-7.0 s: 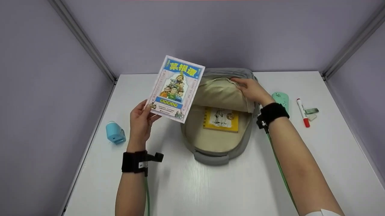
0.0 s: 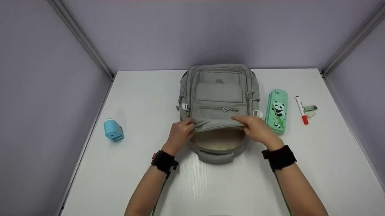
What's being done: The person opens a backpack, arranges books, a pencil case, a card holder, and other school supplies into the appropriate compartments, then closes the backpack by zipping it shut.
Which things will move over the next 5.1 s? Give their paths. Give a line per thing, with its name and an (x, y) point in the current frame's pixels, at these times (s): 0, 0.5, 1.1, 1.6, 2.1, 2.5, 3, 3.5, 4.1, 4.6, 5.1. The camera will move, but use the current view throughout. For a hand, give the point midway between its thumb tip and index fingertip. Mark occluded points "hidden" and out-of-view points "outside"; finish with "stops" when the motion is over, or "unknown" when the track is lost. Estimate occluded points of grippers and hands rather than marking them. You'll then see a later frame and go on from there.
left hand: (192, 127) (188, 135) (201, 132) (206, 136) (181, 111) (176, 106) (178, 106) (179, 108) (179, 111) (178, 118) (179, 128)
right hand: (237, 122) (229, 139) (225, 134) (223, 135) (221, 122) (218, 120) unknown

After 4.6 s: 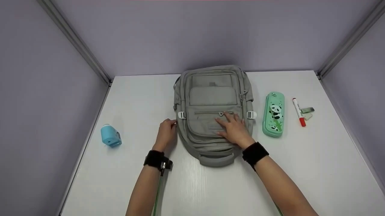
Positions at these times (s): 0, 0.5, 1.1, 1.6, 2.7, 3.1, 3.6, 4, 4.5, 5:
left hand: (175, 123) (176, 132) (179, 135) (179, 128) (187, 145) (196, 148) (199, 149) (198, 143) (202, 141) (199, 139)
right hand: (215, 126) (215, 126) (215, 123) (214, 117) (214, 118) (214, 118) (217, 117) (202, 137) (200, 142) (202, 141)

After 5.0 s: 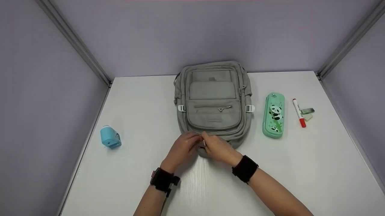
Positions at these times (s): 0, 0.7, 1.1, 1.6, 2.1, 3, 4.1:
left hand: (199, 140) (198, 142) (198, 143) (197, 143) (203, 145) (222, 146) (220, 147)
right hand: (202, 142) (214, 144) (227, 143) (236, 139) (238, 142) (234, 149) (238, 147)

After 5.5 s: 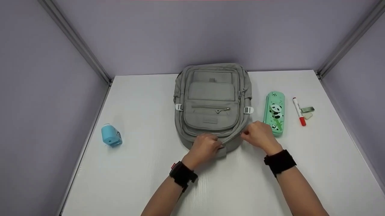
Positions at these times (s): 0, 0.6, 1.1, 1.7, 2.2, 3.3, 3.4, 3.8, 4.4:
right hand: (247, 137) (244, 143) (253, 133) (254, 124) (256, 115) (256, 109) (256, 108) (240, 112) (240, 104)

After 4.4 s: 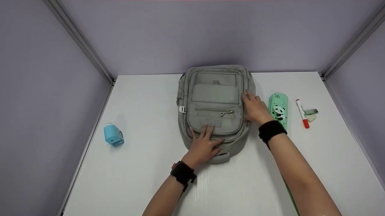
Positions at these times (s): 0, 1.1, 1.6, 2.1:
right hand: (243, 105) (245, 102) (246, 104) (248, 113)

